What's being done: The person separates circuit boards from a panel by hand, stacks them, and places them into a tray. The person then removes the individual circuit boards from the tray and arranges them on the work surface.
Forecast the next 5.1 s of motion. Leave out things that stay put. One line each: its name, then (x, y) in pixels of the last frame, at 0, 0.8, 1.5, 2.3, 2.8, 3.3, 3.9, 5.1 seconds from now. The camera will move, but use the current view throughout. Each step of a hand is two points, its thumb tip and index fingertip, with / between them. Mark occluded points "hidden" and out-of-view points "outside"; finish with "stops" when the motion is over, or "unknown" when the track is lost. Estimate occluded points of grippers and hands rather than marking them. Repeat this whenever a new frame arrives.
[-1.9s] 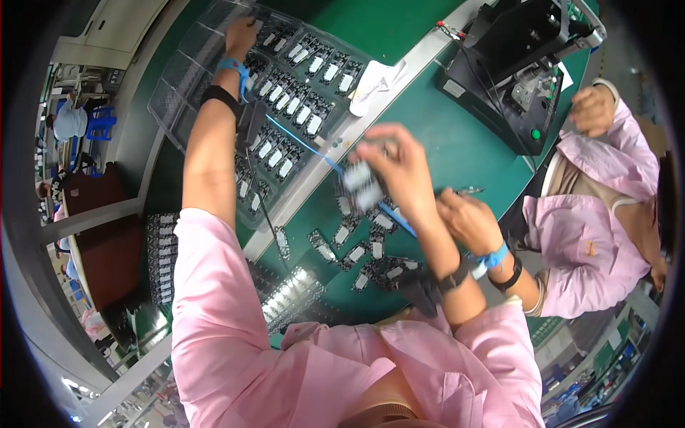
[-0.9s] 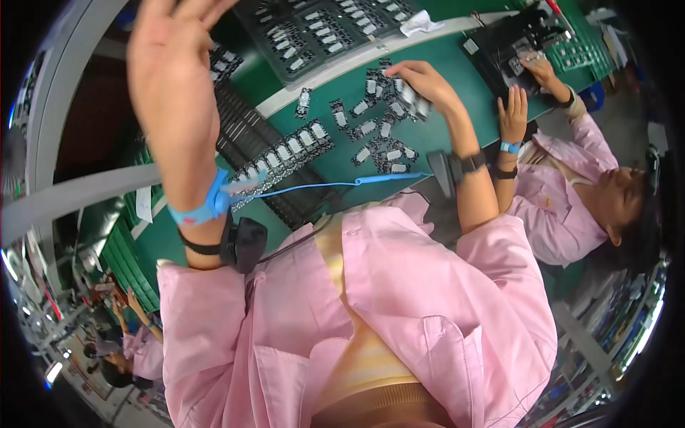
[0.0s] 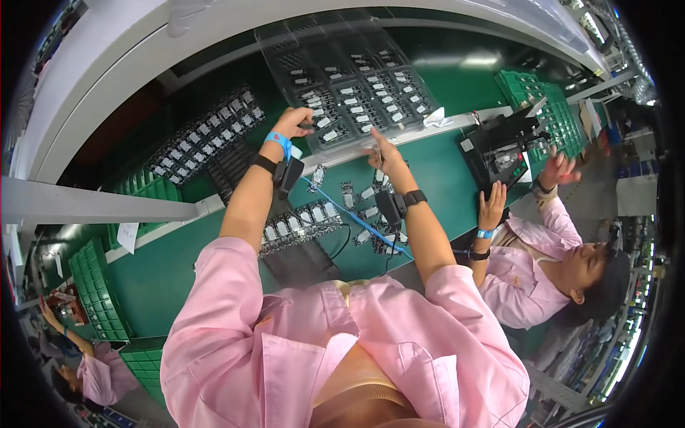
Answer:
clear plastic compartment tray: (345, 83) (362, 112) (426, 107) (386, 76) (386, 85) (373, 83) (375, 82) (384, 97)
small stack of circuit boards: (377, 152) (417, 158) (411, 146) (404, 132) (405, 126) (408, 121) (445, 106) (445, 164)
left hand: (310, 117)/(309, 118) (285, 92)/(288, 92) (311, 82)/(315, 75) (369, 90)/(357, 83) (393, 113)/(396, 121) (300, 106)/(293, 97) (356, 132)/(339, 117) (387, 123)/(397, 139)
right hand: (371, 137)/(368, 140) (405, 142)/(403, 145) (449, 84)/(445, 86) (417, 110)/(420, 118) (406, 107)/(411, 115) (403, 110)/(408, 114) (435, 93)/(437, 99) (444, 145)/(456, 143)

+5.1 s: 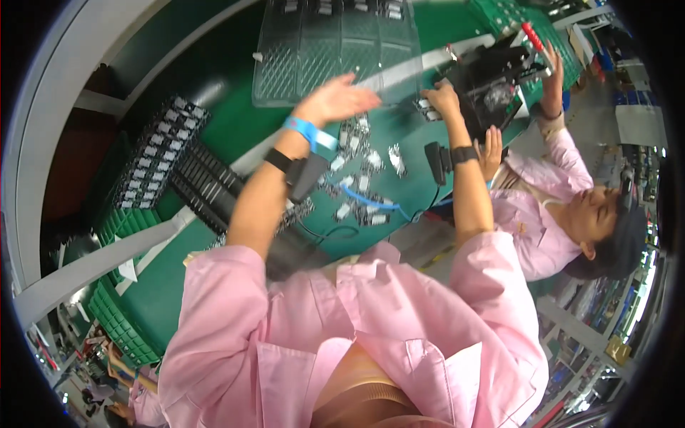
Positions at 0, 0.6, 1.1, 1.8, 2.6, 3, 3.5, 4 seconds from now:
clear plastic compartment tray: (337, 48) (331, 66) (313, 80) (315, 97) (304, 61) stops
small stack of circuit boards: (427, 108) (412, 109) (399, 95) (373, 120) hidden hidden (328, 161) (370, 161)
left hand: (347, 76)/(364, 91) (253, 104)/(245, 97) (256, 132)/(247, 128) (264, 129)/(252, 127) (264, 129)/(256, 132) (265, 129)/(258, 133) (275, 132)/(261, 127) (277, 139)/(256, 130)
right hand: (421, 87)/(436, 82) (417, 92)/(422, 79) (398, 69)/(404, 62) (366, 122)/(380, 114) (329, 147)/(330, 127) (348, 143)/(347, 134) (333, 173)/(320, 163) (366, 143)/(364, 144)

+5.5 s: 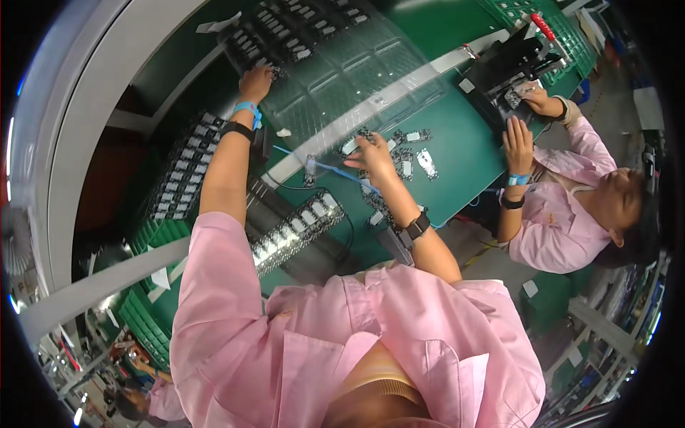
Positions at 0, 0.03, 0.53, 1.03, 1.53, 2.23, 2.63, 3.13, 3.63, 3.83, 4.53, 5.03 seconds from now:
small stack of circuit boards: (354, 143) (355, 143) (324, 103) (348, 137) (362, 149) (366, 146) (365, 137) (286, 85) (277, 81) hidden hidden hidden
single-row circuit board strip: (296, 231) (296, 231) (296, 231) (296, 231) (296, 231) (296, 231) (296, 231) (296, 231) (296, 231) (296, 231) (292, 235) (240, 291)
left hand: (276, 70)/(274, 70) (276, 71)/(274, 71) (286, 83)/(282, 73) (290, 80)/(285, 74) (271, 79)/(273, 76) (285, 87)/(281, 84) (355, 109)/(360, 103) (276, 86)/(278, 84) (269, 78)/(266, 77) (298, 103)/(302, 91) (247, 342)/(201, 294) (247, 254)/(240, 234)
right hand: (365, 129)/(363, 132) (361, 131)/(363, 132) (326, 100)/(334, 91) (352, 133)/(360, 124) (367, 145)/(374, 134) (372, 143)/(380, 132) (367, 131)/(373, 108) (363, 200)/(364, 175) (403, 235)/(403, 233) (412, 256)/(410, 254) (335, 200)/(340, 172) (273, 238)/(270, 197)

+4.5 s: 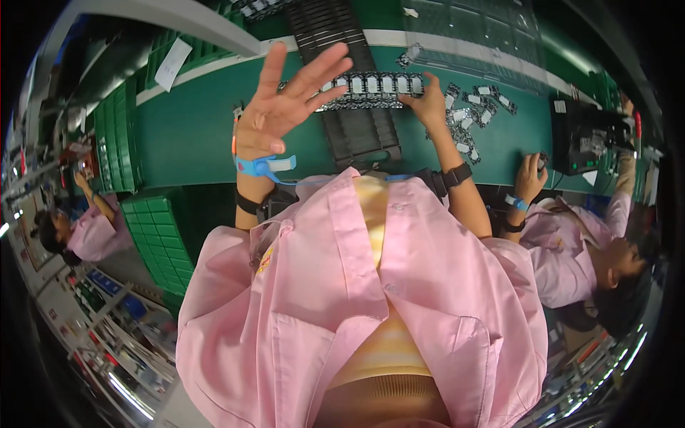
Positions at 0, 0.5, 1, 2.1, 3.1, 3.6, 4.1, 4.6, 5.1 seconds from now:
single-row circuit board strip: (359, 90) (357, 51) (487, 65) (454, 87) (506, 41) (497, 55) (503, 69) (490, 48) (491, 62)
left hand: (279, 142)/(282, 39) (353, 48)/(353, 30) (440, 7)/(434, 6) (459, 17)/(443, 24) outside outside outside outside outside
right hand: (403, 95)/(421, 77) (404, 47)/(437, 14) (460, 71)/(464, 60) (447, 41)/(454, 37) (508, 2)/(510, 8) (487, 17)/(485, 17) (515, 47)/(506, 46) (490, 9)/(491, 17) (502, 30)/(493, 36)

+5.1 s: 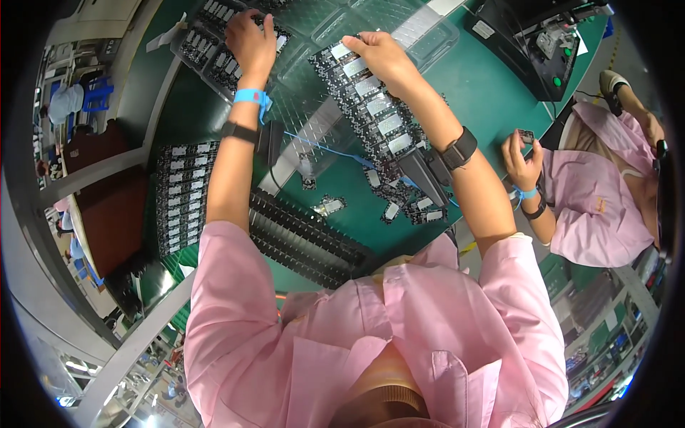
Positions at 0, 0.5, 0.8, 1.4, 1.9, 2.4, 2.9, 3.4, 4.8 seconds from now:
single-row circuit board strip: (366, 107) (349, 103) (363, 97) (351, 83) (359, 66) (372, 68) (331, 45) (369, 48) (369, 42)
small circuit board: hidden (290, 49) (274, 42) hidden hidden hidden hidden hidden hidden
left hand: (270, 16)/(262, 18) (284, 37)/(290, 54) (262, 30)/(262, 38) (297, 13)/(292, 21) outside/(302, 12) outside outside outside (309, 3)/(302, 0)
right hand: (340, 39)/(344, 55) (312, 70)/(320, 53) (338, 59)/(342, 53) (321, 44)/(333, 38) (330, 34)/(346, 21) (373, 46)/(372, 40) (315, 7)/outside (362, 22)/(368, 26) (368, 31)/(370, 26)

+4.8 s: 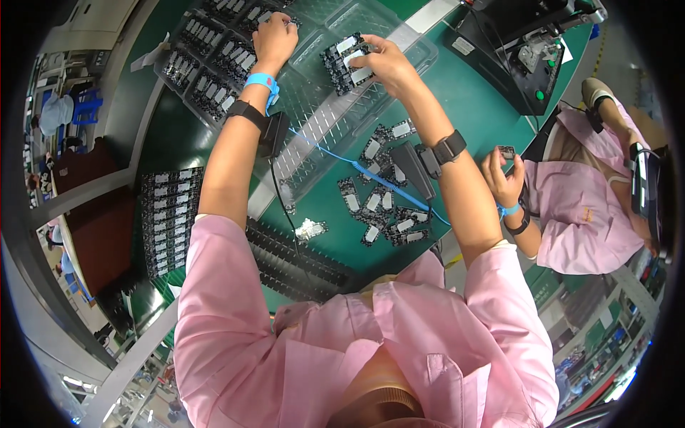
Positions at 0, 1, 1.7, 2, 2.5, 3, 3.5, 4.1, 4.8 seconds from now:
single-row circuit board strip: (349, 64) (340, 48) (317, 12) hidden hidden hidden hidden hidden hidden
double-row circuit board panel: (170, 220) (170, 220) (170, 220) (170, 220) (170, 220) (170, 220) (164, 226) (224, 211) (279, 227)
small circuit board: hidden hidden hidden (252, 77) (263, 81) outside hidden hidden hidden
left hand: (291, 24)/(285, 20) (290, 17)/(287, 18) (270, 4)/(278, 22) (239, 58)/(250, 68) (252, 64)/(261, 63) (158, 235)/(156, 226) (161, 237)/(143, 236) (189, 246)/(184, 232) (268, 243)/(235, 230)
right hand: (348, 53)/(351, 47) (341, 31)/(343, 29) outside outside (254, 47)/(258, 45) outside (391, 143)/(390, 126) (279, 231)/(283, 181) (292, 245)/(289, 225)

